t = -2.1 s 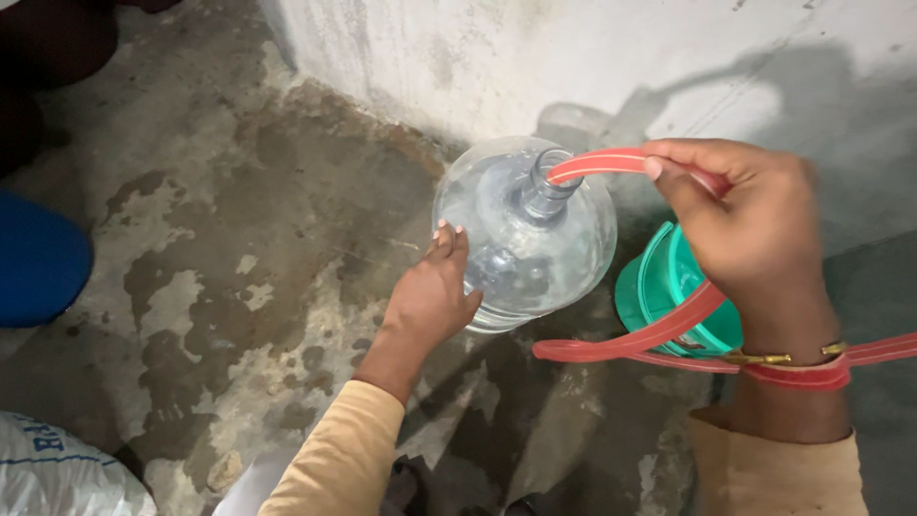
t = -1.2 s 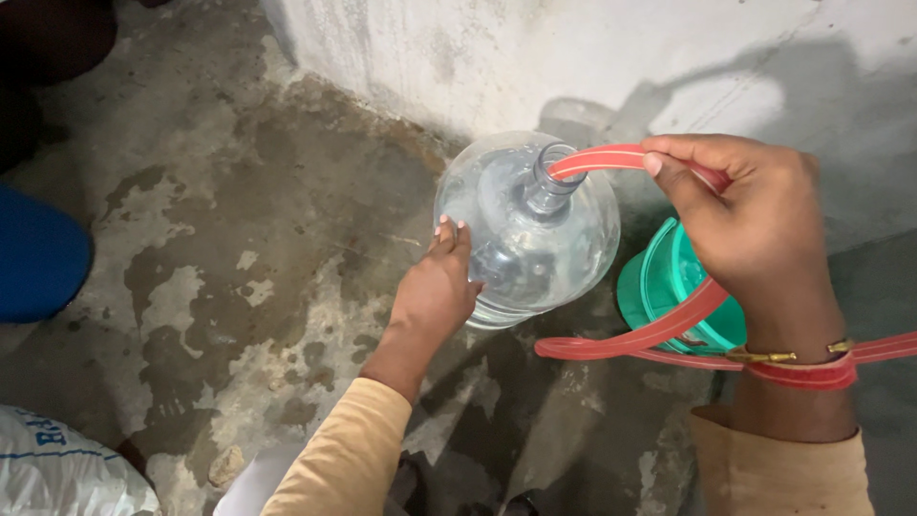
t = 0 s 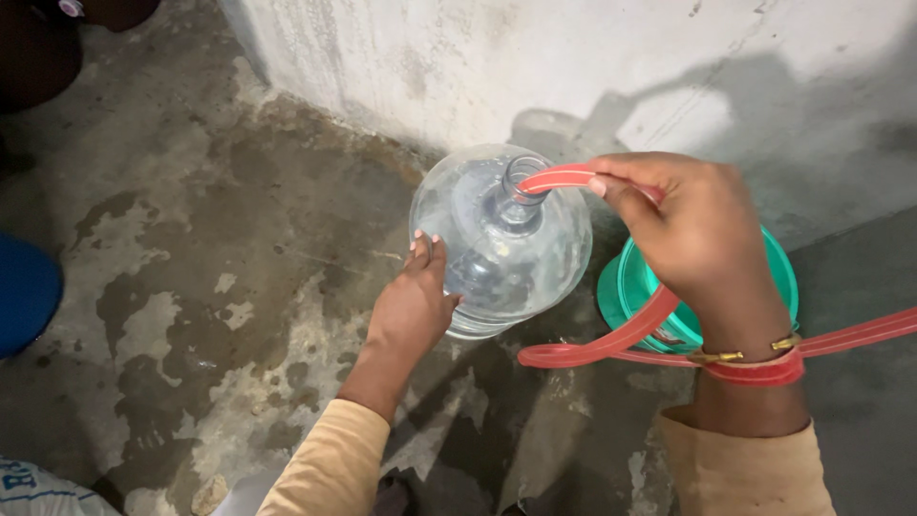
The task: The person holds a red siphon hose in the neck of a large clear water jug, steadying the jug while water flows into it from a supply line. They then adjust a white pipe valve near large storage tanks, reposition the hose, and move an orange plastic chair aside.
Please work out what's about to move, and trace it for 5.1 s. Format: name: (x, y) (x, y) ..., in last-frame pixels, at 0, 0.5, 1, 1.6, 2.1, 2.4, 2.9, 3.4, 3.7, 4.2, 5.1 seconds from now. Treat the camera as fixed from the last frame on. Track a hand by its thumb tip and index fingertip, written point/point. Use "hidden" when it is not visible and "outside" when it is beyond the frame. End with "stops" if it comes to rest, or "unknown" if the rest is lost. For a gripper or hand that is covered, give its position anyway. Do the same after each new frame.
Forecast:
red hose with yellow tip: (609, 345) (592, 341) (589, 342) (592, 342) (584, 346) (587, 348) (584, 349) (584, 354) stops
left hand: (458, 302)/(434, 239) (459, 298)/(437, 236) (462, 289)/(440, 225) (469, 299)/(442, 231) (465, 297)/(417, 233) (464, 299)/(415, 235) (467, 303)/(417, 237) (471, 308)/(418, 241) (472, 303)/(423, 236) (482, 301)/(438, 235) (471, 305)/(426, 235)
right hand: (601, 184)/(600, 162) (595, 189)/(590, 161) (588, 193)/(585, 164) (587, 192)/(584, 165) (593, 195)/(584, 169) (591, 196)/(579, 173) (603, 189)/(593, 169) (614, 190)/(606, 176) (619, 201)/(616, 169) (649, 232)/(669, 212) (651, 198)/(626, 241)

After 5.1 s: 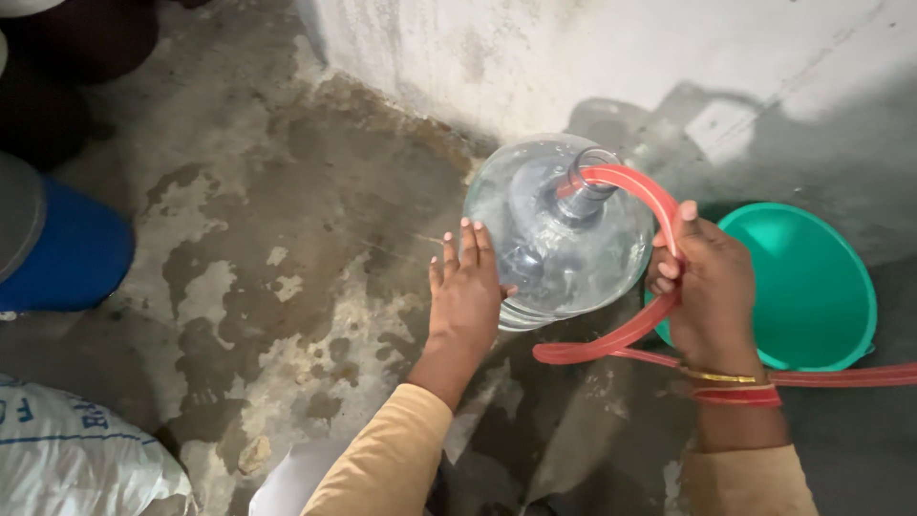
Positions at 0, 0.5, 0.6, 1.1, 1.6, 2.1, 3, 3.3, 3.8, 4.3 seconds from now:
red hose with yellow tip: (608, 344) (609, 336) (609, 338) (623, 335) (625, 343) (622, 343) (604, 344) (584, 334) (575, 326) (572, 327)
left hand: (510, 290)/(474, 223) (511, 290)/(474, 223) (511, 290)/(474, 223) (512, 289)/(475, 222) (510, 289)/(474, 223) (511, 290)/(474, 223) (512, 289)/(476, 222) (510, 288)/(474, 221) (508, 290)/(472, 223) (535, 275)/(501, 218)
right hand: (692, 204)/(664, 243) (688, 203)/(664, 243) (688, 201)/(665, 244) (728, 192)/(707, 241) (732, 197)/(703, 239) (683, 207)/(700, 174) (640, 220)/(644, 176) (604, 219)/(619, 170) (585, 218)/(609, 163) (601, 210)/(641, 161)

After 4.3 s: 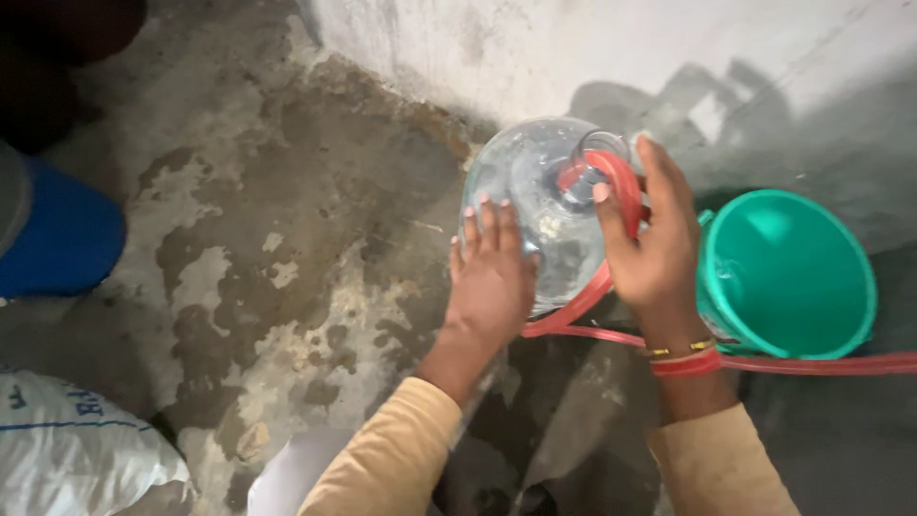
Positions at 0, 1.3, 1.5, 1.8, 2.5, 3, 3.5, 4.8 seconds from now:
left hand: (534, 262)/(501, 204) (546, 295)/(523, 238) (591, 298)/(553, 227) (733, 402)/(643, 255) outside unknown
right hand: (603, 194)/(645, 145) (630, 194)/(662, 149) (678, 248)/(693, 209) (854, 419)/(805, 269) unknown

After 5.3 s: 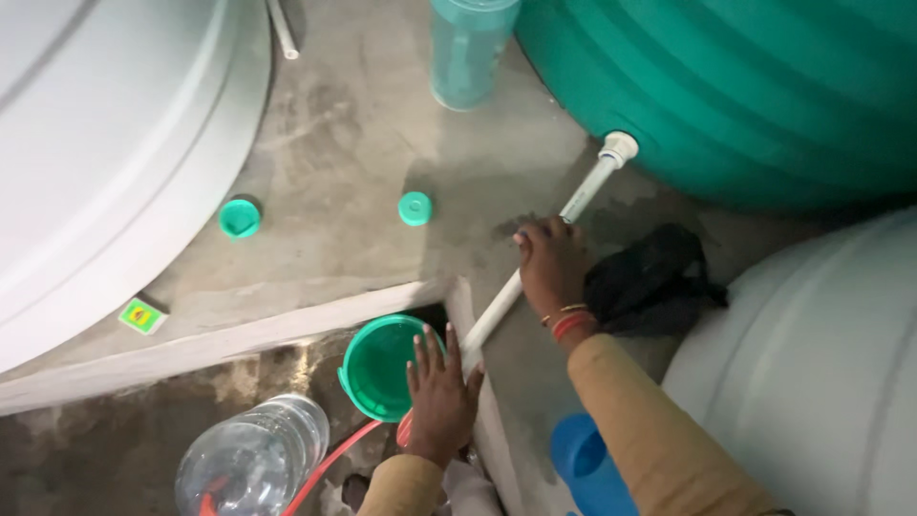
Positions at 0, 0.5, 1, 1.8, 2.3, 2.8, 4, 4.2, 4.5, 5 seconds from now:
blue valve handle: (549, 229) hidden hidden (507, 255) (532, 219) (528, 222) hidden hidden hidden hidden
left hand: (482, 366)/(446, 325) (475, 383)/(435, 348) (404, 434)/(362, 411) (364, 459)/(320, 438) (453, 408)/(399, 367) (485, 392)/(433, 354) (492, 371)/(447, 330) (497, 370)/(451, 326) (493, 366)/(444, 326) (491, 361)/(446, 321)
right hand: (518, 237)/(522, 232) (541, 191)/(542, 190) (529, 193)/(540, 172) (368, 420)/(372, 394) (513, 212)/(558, 170) (516, 177)/(535, 198) (518, 218)/(521, 216) (517, 212)/(524, 214) (525, 207)/(529, 214) (524, 202)/(527, 204)

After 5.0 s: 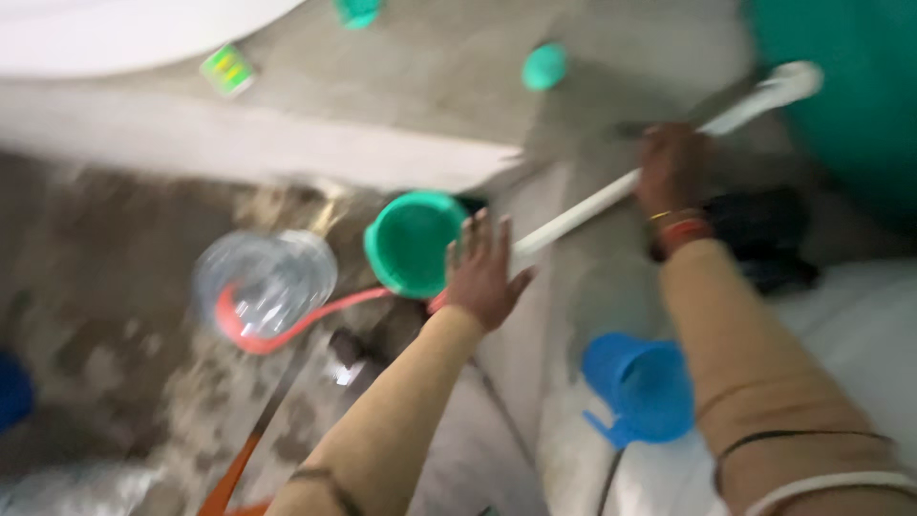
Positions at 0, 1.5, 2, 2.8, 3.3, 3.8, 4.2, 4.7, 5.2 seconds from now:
red hose with yellow tip: (324, 310) (324, 310) (331, 303) (336, 303) (344, 297) (351, 294) (348, 302) (347, 317) (350, 296)
left hand: (536, 269)/(504, 213) (415, 302)/(377, 264) (423, 318)/(385, 279) (453, 327)/(425, 290) (470, 311)/(459, 288) (473, 287)/(472, 270) (485, 285)/(478, 298) stops
right hand: (645, 114)/(645, 119) (500, 276)/(506, 283) (523, 211)/(511, 237) (493, 228)/(512, 242) (511, 227)/(509, 246) (513, 233)/(504, 241) (516, 251)/(502, 244) (520, 249)/(513, 254) (512, 255)/(504, 246)

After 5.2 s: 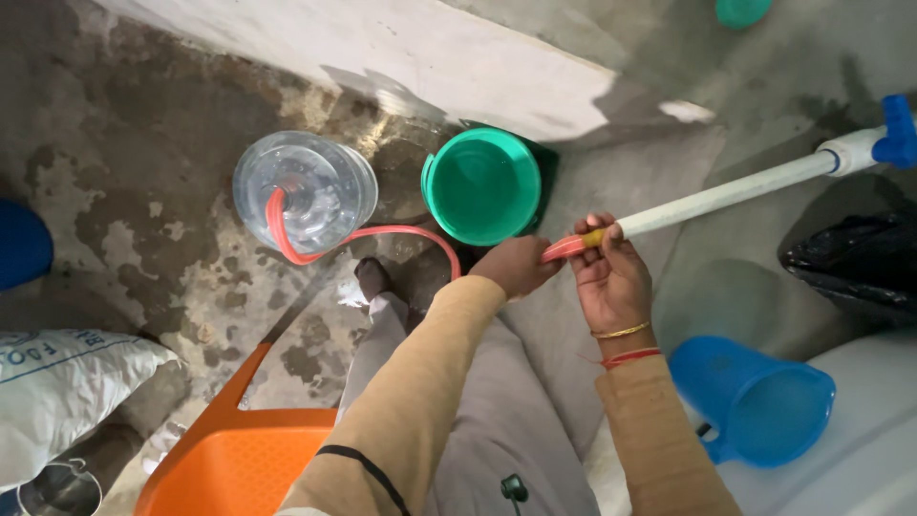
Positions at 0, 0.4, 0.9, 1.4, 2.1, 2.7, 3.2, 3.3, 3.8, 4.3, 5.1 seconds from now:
red hose with yellow tip: (394, 229) (396, 229) (405, 230) (399, 228) (399, 232) (366, 250) (309, 293) (309, 299) (367, 288) (359, 312) (320, 308)
left hand: (570, 260)/(551, 265) (566, 257)/(548, 263) (561, 258)/(542, 262) (536, 267)/(524, 264) (535, 260)/(529, 256) (457, 289)/(449, 282) (401, 305)/(383, 297) (388, 305)/(371, 299) (383, 302)/(376, 296) (347, 374)/(335, 357) (343, 356)/(330, 341)
right hand: (615, 230)/(605, 217) (613, 229)/(605, 218) (619, 224)/(601, 221) (588, 232)/(578, 223) (581, 223)/(579, 219) (487, 215)/(479, 214) (379, 167)/(370, 140) (355, 187)/(341, 159) (226, 189)/(228, 150) outside/(9, 42) outside

